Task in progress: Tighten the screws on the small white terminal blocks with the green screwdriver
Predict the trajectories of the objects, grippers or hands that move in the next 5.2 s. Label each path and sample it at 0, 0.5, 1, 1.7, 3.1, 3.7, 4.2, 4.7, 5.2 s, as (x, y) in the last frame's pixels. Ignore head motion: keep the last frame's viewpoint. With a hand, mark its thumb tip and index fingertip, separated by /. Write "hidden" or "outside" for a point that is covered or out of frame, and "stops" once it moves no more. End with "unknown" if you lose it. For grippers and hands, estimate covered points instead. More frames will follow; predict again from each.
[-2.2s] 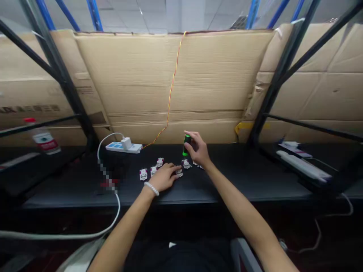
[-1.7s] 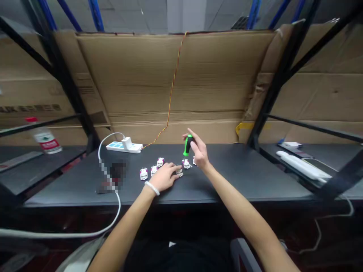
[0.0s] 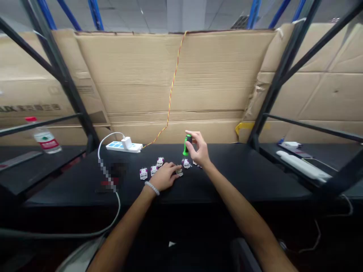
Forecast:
left hand: (178, 175)/(182, 168) (178, 175)/(182, 168) (178, 175)/(182, 168) (178, 175)/(182, 168) (178, 175)/(182, 168) (179, 175)/(182, 168) (179, 175)/(182, 174) (177, 172)/(180, 178) (177, 173)/(177, 176)
right hand: (187, 142)/(185, 133) (190, 140)/(186, 130) (189, 141)/(186, 131) (191, 140)/(186, 130) (186, 143)/(186, 132) (189, 141)/(186, 130) (188, 142)/(187, 129) (191, 141)/(190, 128) (192, 141)/(191, 128)

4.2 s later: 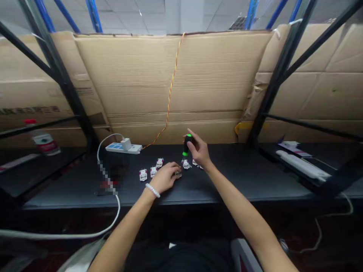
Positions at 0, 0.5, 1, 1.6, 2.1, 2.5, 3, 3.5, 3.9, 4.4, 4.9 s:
green and black screwdriver: (186, 147) (189, 147) (189, 146) (189, 146) (190, 145) (191, 145) (182, 150) (180, 151) stops
left hand: (179, 176)/(182, 175) (177, 173)/(180, 178) (177, 174)/(177, 177) (175, 173)/(175, 176) (179, 174)/(179, 178) (174, 173)/(180, 168) (170, 178)/(177, 173) (171, 178)/(178, 175) (169, 177)/(178, 177) (172, 177)/(180, 179) (173, 177)/(179, 179)
right hand: (188, 143)/(186, 130) (191, 141)/(189, 129) (191, 141)/(190, 129) (191, 142)/(190, 129) (193, 140)/(191, 129) (192, 140)/(192, 129) (181, 147)/(182, 135) (180, 148)/(179, 135) (178, 152)/(178, 142) (178, 151)/(177, 141) (181, 146)/(176, 136)

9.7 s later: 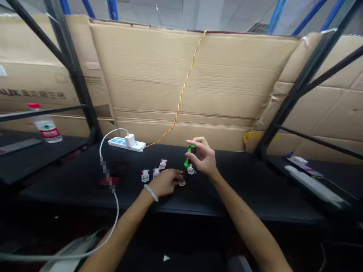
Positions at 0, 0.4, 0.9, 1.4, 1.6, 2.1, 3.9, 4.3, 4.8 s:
green and black screwdriver: (189, 158) (191, 158) (192, 156) (192, 156) (193, 156) (193, 156) (198, 153) stops
right hand: (187, 154)/(186, 142) (189, 154)/(189, 141) (195, 150)/(191, 136) (196, 152)/(191, 138) (191, 152)/(192, 140) (196, 149)/(193, 138) (199, 149)/(200, 134) stops

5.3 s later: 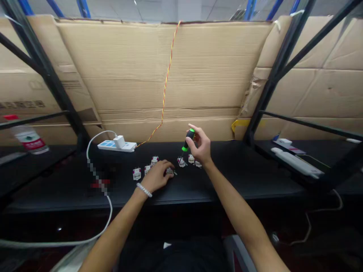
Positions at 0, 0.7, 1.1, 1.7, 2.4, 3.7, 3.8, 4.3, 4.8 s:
green and black screwdriver: (187, 143) (192, 139) (192, 139) (183, 147) (177, 153) (174, 156) (173, 155) (138, 247) outside
small white and purple terminal block: (154, 161) (154, 161) (158, 168) (164, 179) (168, 180) (168, 181) (168, 181) (170, 182) (172, 183)
left hand: (172, 174)/(175, 171) (170, 165)/(174, 166) (157, 165)/(162, 163) (163, 186)/(168, 176) (170, 189)/(173, 177) (171, 188)/(172, 178) (170, 188)/(172, 178) (173, 190)/(174, 183) (174, 191)/(177, 179)
right hand: (187, 138)/(188, 126) (192, 135)/(193, 123) (192, 134)/(195, 122) (182, 143)/(183, 130) (177, 150)/(177, 135) (169, 155)/(174, 142) (171, 152)/(173, 141) (165, 183)/(153, 168) outside

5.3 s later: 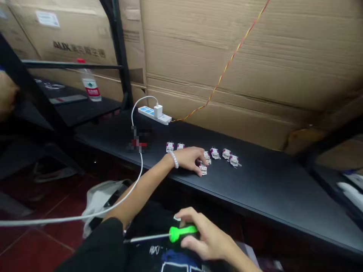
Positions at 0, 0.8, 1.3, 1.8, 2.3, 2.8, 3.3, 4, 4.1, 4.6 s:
green and black screwdriver: (179, 233) (254, 154) (241, 156) (237, 158) (244, 160) (243, 158) (242, 157) (241, 160) stops
small white and purple terminal block: (203, 169) (203, 170) (204, 171) (205, 173) (206, 175) stops
left hand: (202, 177)/(207, 168) (204, 178)/(208, 168) (204, 180)/(209, 169) (205, 181)/(208, 171) (208, 184)/(209, 173) stops
right hand: (179, 249)/(175, 221) (265, 148)/(269, 139) (247, 150)/(256, 139) (228, 155)/(245, 143) (239, 153)/(250, 139) (244, 154)/(250, 138) (247, 156)/(250, 137) (240, 159)/(247, 141) (237, 157)/(247, 143) (240, 156)/(246, 141)

